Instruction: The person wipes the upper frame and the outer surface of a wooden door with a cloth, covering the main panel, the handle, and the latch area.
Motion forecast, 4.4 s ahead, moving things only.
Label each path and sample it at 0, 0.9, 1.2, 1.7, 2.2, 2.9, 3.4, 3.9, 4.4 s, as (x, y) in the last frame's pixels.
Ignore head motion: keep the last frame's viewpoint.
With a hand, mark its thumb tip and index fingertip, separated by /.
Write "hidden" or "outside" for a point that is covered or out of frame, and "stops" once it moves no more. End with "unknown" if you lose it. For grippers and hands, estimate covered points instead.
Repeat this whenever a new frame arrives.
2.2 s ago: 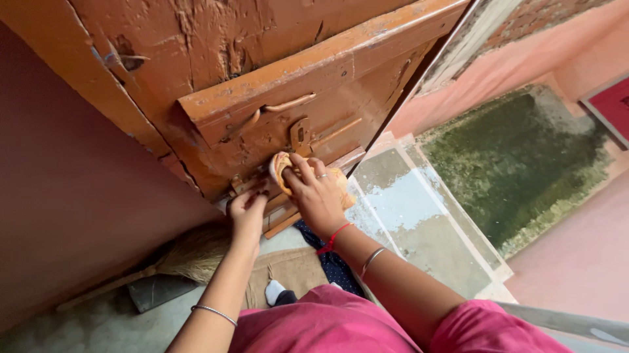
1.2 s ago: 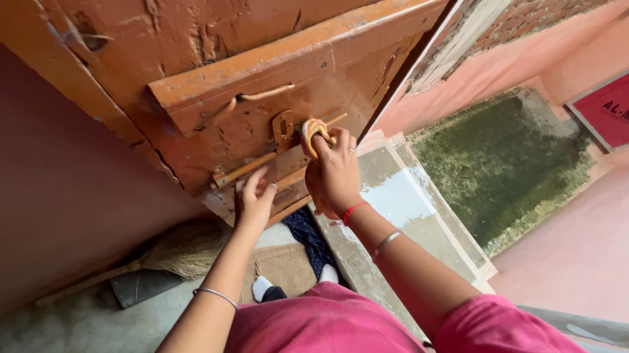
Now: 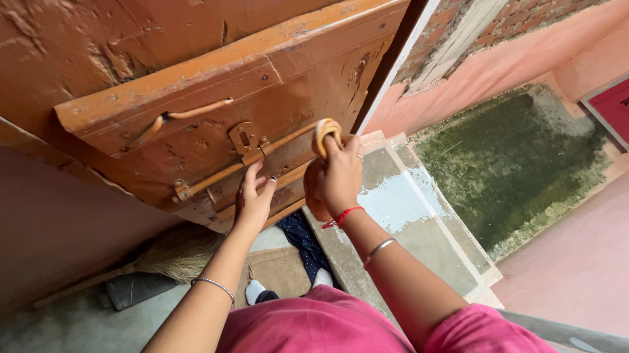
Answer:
orange cloth with white edge: (319, 167) (318, 191) (310, 193) (307, 195) (306, 196) (273, 192) (269, 175) (270, 185) (262, 178)
left hand: (272, 181)/(261, 161) (240, 187)/(228, 179) (268, 180)/(258, 162) (235, 150)/(265, 151) (242, 158)/(256, 153) (247, 169)/(263, 161) (242, 163)/(257, 157) (246, 162)/(266, 159) (248, 167)/(260, 162)
right hand: (325, 163)/(324, 142) (329, 187)/(324, 161) (322, 188)/(314, 163) (320, 192)/(312, 162) (320, 194)/(310, 164) (277, 214)/(258, 192) (270, 200)/(258, 164) (272, 213)/(262, 182) (268, 205)/(256, 173)

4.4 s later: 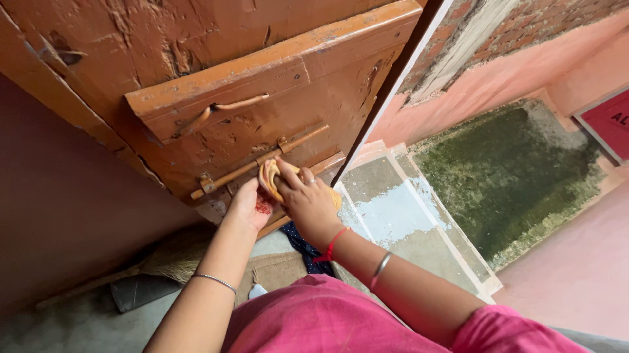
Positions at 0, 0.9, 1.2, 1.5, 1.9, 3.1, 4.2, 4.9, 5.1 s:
orange cloth with white edge: (280, 181) (277, 181) (289, 209) (309, 214) (289, 206) (310, 228) (440, 200) (604, 284) outside
brown sliding door bolt with hasp: (267, 157) (267, 156) (268, 157) (272, 155) (272, 157) (271, 152) (304, 160) stops
left hand: (263, 173)/(274, 168) (263, 172)/(275, 168) (262, 174)/(275, 170) (274, 169)/(284, 164) (275, 169)/(281, 163) (274, 174)/(275, 169) (440, 187)/(423, 168) (612, 270)/(605, 261) outside
right hand: (286, 207)/(275, 176) (285, 205)/(273, 176) (296, 236)/(289, 209) (322, 195)/(320, 171) (288, 174)/(289, 171) (310, 191)/(308, 194) (479, 189)/(467, 171) outside/(599, 282) outside

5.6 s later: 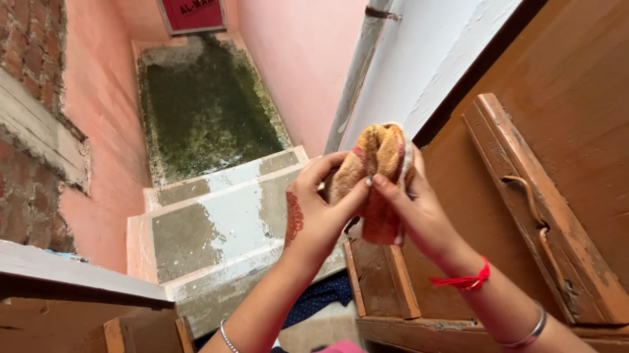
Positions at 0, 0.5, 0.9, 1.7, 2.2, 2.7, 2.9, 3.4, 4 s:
orange cloth with white edge: (376, 176) (511, 168) (554, 165) (566, 221) (532, 171) (513, 128) (505, 124) (516, 141) (566, 180)
left hand: (366, 181)/(356, 155) (472, 185)/(464, 149) (494, 170)/(500, 141) (530, 179)/(499, 110) (522, 179)/(490, 98) (504, 147)/(483, 104) (499, 149)/(490, 112) (500, 166)/(480, 102) (511, 176)/(507, 122)
right hand: (383, 177)/(384, 138) (483, 178)/(514, 145) (542, 156)/(588, 115) (572, 227)/(596, 197) (537, 173)/(553, 148) (510, 131)/(521, 120) (488, 116)/(510, 109) (520, 143)/(533, 132) (563, 192)/(576, 188)

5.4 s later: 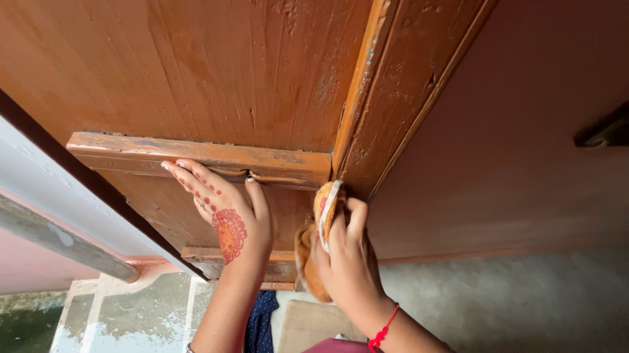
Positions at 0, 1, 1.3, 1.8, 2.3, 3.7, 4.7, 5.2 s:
orange cloth with white edge: (318, 235) (233, 186) (164, 217) (140, 220) (176, 229) (277, 169) hidden hidden
left hand: (251, 177)/(179, 160) (242, 182)/(191, 152) (241, 186)/(201, 154) (226, 181)/(214, 161) (225, 182)/(194, 156) (225, 165)/(187, 128) unknown
right hand: (319, 235)/(328, 203) (241, 183)/(224, 181) (203, 208)/(183, 208) (192, 234)/(180, 227) (201, 206)/(178, 214) (260, 197)/(265, 155) unknown

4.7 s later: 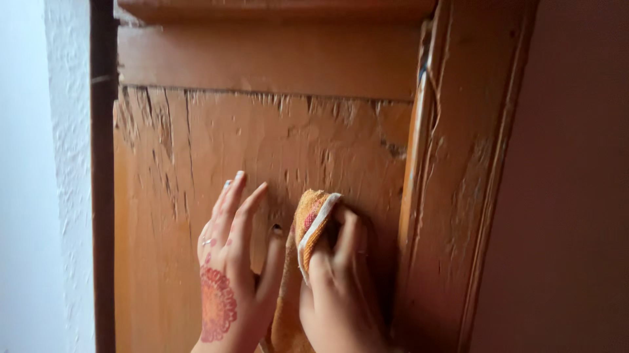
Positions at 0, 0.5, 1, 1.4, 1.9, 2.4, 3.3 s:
orange cloth with white edge: (303, 255) (308, 154) (335, 113) (342, 120) (309, 110) (268, 103) (268, 98)
left hand: (275, 233)/(257, 188) (278, 82)/(244, 23) (274, 70)/(242, 7) (279, 77)/(218, 16) (282, 93)/(207, 36) (261, 78)/(224, 43) (266, 111)/(216, 84)
right hand: (314, 273)/(307, 226) (309, 85)/(304, 35) (297, 5)/outside outside outside outside (178, 72)/(181, 46)

